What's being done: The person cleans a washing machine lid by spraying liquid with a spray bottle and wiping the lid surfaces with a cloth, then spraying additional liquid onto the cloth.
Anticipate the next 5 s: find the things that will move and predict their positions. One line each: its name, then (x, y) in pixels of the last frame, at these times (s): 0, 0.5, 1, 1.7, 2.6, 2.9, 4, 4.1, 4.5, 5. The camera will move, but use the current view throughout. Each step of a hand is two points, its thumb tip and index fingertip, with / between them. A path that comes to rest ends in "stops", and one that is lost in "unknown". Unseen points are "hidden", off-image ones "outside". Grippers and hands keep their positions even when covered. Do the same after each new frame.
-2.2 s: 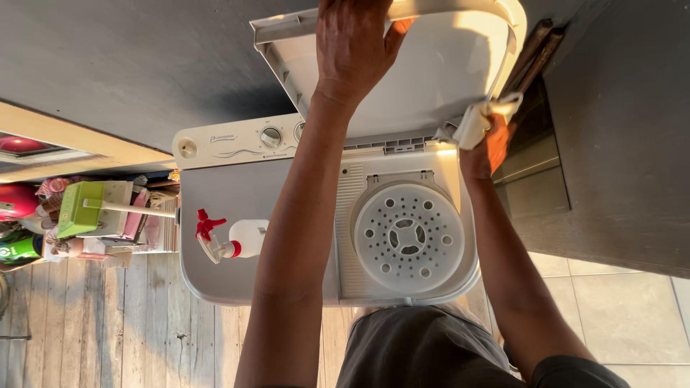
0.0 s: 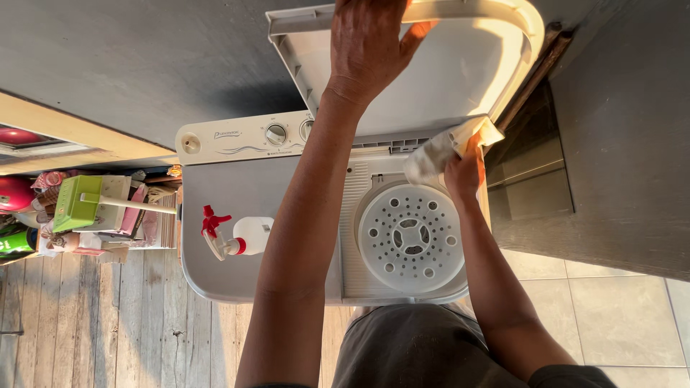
off-white cleaning cloth: (447, 149) (480, 85) (463, 141) (494, 22) (555, 15) (475, 2) (233, 92) (242, 102) (247, 81) (288, 46)
hinged washing machine spin-tub lid: (412, 71) (413, 70) (414, 69) (420, 66) (400, 69) (381, 77) (366, 78) (366, 78) (379, 71) (392, 82)
right hand: (456, 148)/(468, 137) (509, 76)/(499, 66) (471, 141)/(480, 123) (448, 44)/outside (546, 48)/(546, 3) (444, 25)/outside (272, 157)/(236, 109) (273, 134)/(235, 93) (320, 38)/outside (316, 50)/(307, 8)

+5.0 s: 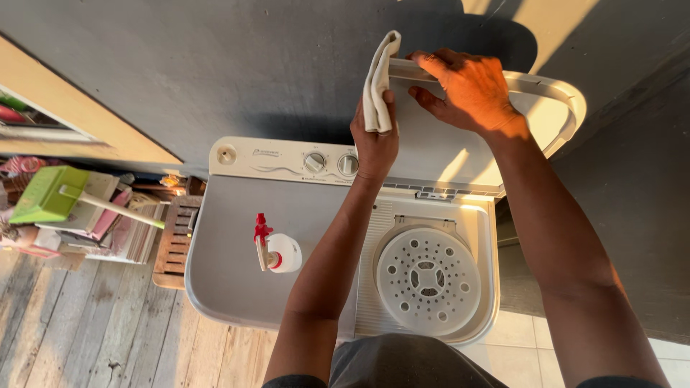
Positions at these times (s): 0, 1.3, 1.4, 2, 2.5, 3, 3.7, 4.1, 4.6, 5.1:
off-white cleaning cloth: (378, 84) (359, 172) (364, 171) (381, 89) (362, 172) (357, 141) (365, 171) (363, 145) (384, 82) (364, 154)
left hand: (386, 93)/(390, 93) (372, 184)/(364, 168) (370, 174)/(369, 164) (388, 110)/(372, 81) (371, 186)/(362, 162) (370, 155)/(372, 147) (371, 189)/(365, 165) (367, 149)/(373, 144) (396, 108)/(383, 80) (367, 171)/(361, 151)
right hand: (410, 92)/(414, 59) (409, 88)/(415, 55) (414, 86)/(416, 56) (431, 89)/(421, 55) (429, 88)/(419, 59) (427, 85)/(420, 57) (427, 86)/(423, 55) (433, 82)/(422, 50) (436, 86)/(422, 50) (437, 80)/(424, 47)

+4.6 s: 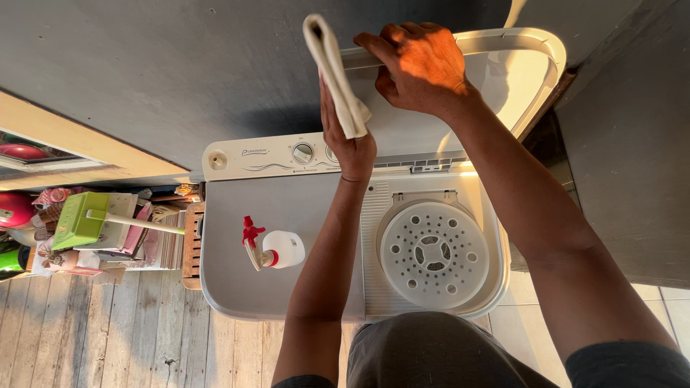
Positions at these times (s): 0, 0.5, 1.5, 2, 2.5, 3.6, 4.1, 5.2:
off-white cleaning cloth: (335, 78) (347, 147) (313, 91) (337, 174) (347, 161) (456, 194) (402, 194) (410, 209)
left hand: (354, 101)/(333, 76) (354, 163)/(343, 145) (330, 114)/(328, 105) (340, 185)/(342, 180) (343, 176)/(350, 163) (364, 168)/(357, 161) (368, 206)/(367, 199) (285, 278)/(248, 278)
right hand: (388, 72)/(363, 39) (387, 66)/(365, 36) (382, 69)/(352, 36) (389, 64)/(358, 31) (393, 118)/(389, 86) (443, 200)/(459, 187) (378, 201)/(377, 187) (412, 195)/(409, 195)

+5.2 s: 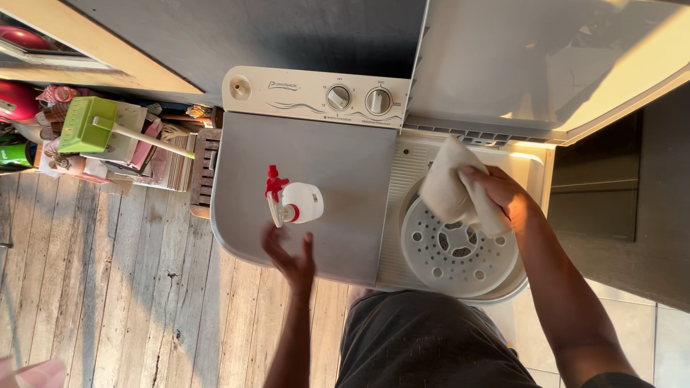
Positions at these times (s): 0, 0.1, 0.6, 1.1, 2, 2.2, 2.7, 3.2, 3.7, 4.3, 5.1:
off-white cleaning cloth: (458, 185) (457, 195) (470, 207) (467, 205) (470, 207) (470, 207) (479, 201) stops
white spray bottle with red nozzle: (294, 203) (294, 203) (305, 201) (354, 225) (418, 238) (421, 235) (411, 242) (412, 237) (409, 240) (419, 237) (410, 230)
left hand: (309, 233)/(269, 226) (303, 217)/(246, 202) (311, 197)/(305, 174) (376, 214)/(378, 197) (472, 228)/(456, 225) (478, 228)/(450, 227) (472, 246)/(450, 238) (469, 238)/(447, 233) (468, 241)/(444, 232) (481, 243)/(460, 232) (464, 228)/(440, 225)
right hand: (467, 171)/(459, 170) (480, 173)/(464, 176) (515, 201)/(489, 185) (505, 193)/(476, 178) (513, 193)/(482, 183) (514, 193)/(482, 182) (528, 187)/(492, 173) (536, 188)/(493, 172) (539, 186)/(503, 170) (535, 184)/(495, 169) (534, 186)/(491, 171)

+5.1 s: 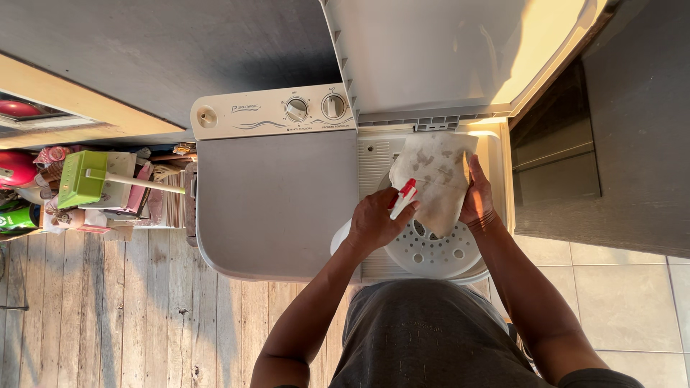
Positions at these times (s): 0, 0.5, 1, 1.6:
off-white cleaning cloth: (433, 179) (435, 183) (438, 184) (511, 158)
white spray bottle with red nozzle: (375, 220) (372, 210) (283, 197) (270, 202)
left hand: (418, 207)/(398, 209) (403, 195)/(396, 190) (280, 179)/(280, 172) (272, 195)/(255, 182)
right hand: (476, 155)/(439, 150) (475, 158)/(440, 153) (484, 159)/(448, 154) (536, 151)/(532, 147)

